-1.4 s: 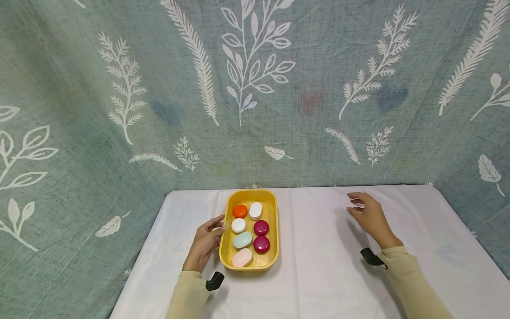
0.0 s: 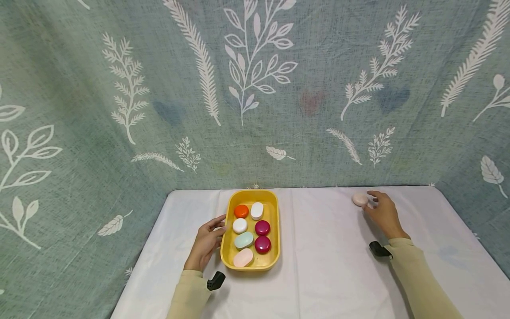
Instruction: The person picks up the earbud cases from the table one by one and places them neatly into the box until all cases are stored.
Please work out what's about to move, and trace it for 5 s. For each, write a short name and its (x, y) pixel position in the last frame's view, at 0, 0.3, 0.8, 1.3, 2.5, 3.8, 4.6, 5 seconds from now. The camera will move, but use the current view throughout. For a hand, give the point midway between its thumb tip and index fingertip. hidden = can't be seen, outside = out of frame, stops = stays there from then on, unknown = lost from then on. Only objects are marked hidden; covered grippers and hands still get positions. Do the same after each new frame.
round pale pink earbud case: (360, 199) (360, 199) (358, 201) (352, 204) (311, 208) (273, 225) (261, 239) (259, 247)
right hand: (361, 200) (358, 200) (352, 201) (346, 203) (303, 210) (266, 228) (253, 243) (251, 252)

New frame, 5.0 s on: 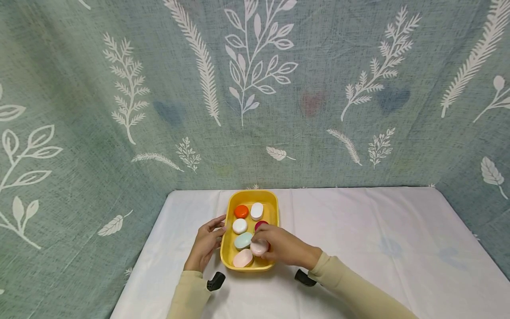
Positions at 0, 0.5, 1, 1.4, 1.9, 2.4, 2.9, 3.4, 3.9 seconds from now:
round pale pink earbud case: (259, 247) (259, 253) (262, 258) stops
right hand: (251, 252) (250, 256) (253, 257) (255, 248) (282, 229) (313, 224) (334, 224) (348, 224) (357, 225)

